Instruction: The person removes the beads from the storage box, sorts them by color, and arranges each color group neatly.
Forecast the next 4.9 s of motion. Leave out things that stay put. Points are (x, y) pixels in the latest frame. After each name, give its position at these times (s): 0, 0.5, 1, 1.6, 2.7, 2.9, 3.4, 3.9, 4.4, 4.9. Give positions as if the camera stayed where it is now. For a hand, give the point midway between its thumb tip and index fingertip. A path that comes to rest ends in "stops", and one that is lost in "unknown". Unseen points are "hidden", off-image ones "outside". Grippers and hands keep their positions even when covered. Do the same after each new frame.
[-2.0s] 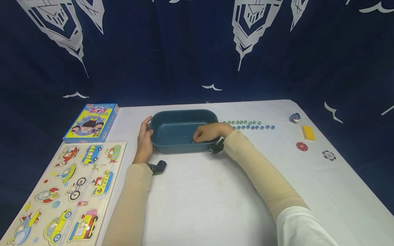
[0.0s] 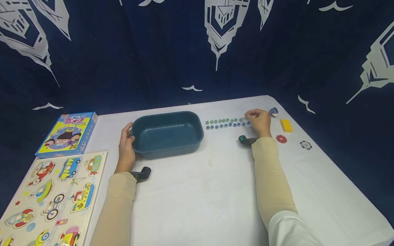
right hand: (252, 113) (252, 119) (248, 105) (218, 108) (194, 141) (196, 143) (197, 142) (193, 141) (191, 141) (195, 137)

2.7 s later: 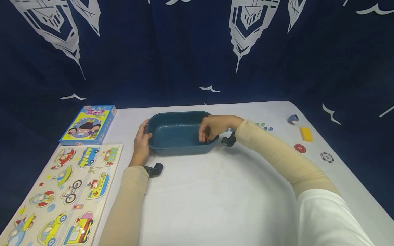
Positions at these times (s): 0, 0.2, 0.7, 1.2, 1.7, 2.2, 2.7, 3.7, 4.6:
right hand: (210, 142) (211, 144) (212, 143) (208, 142) (206, 142) (210, 138) (191, 143) (162, 150) (225, 106)

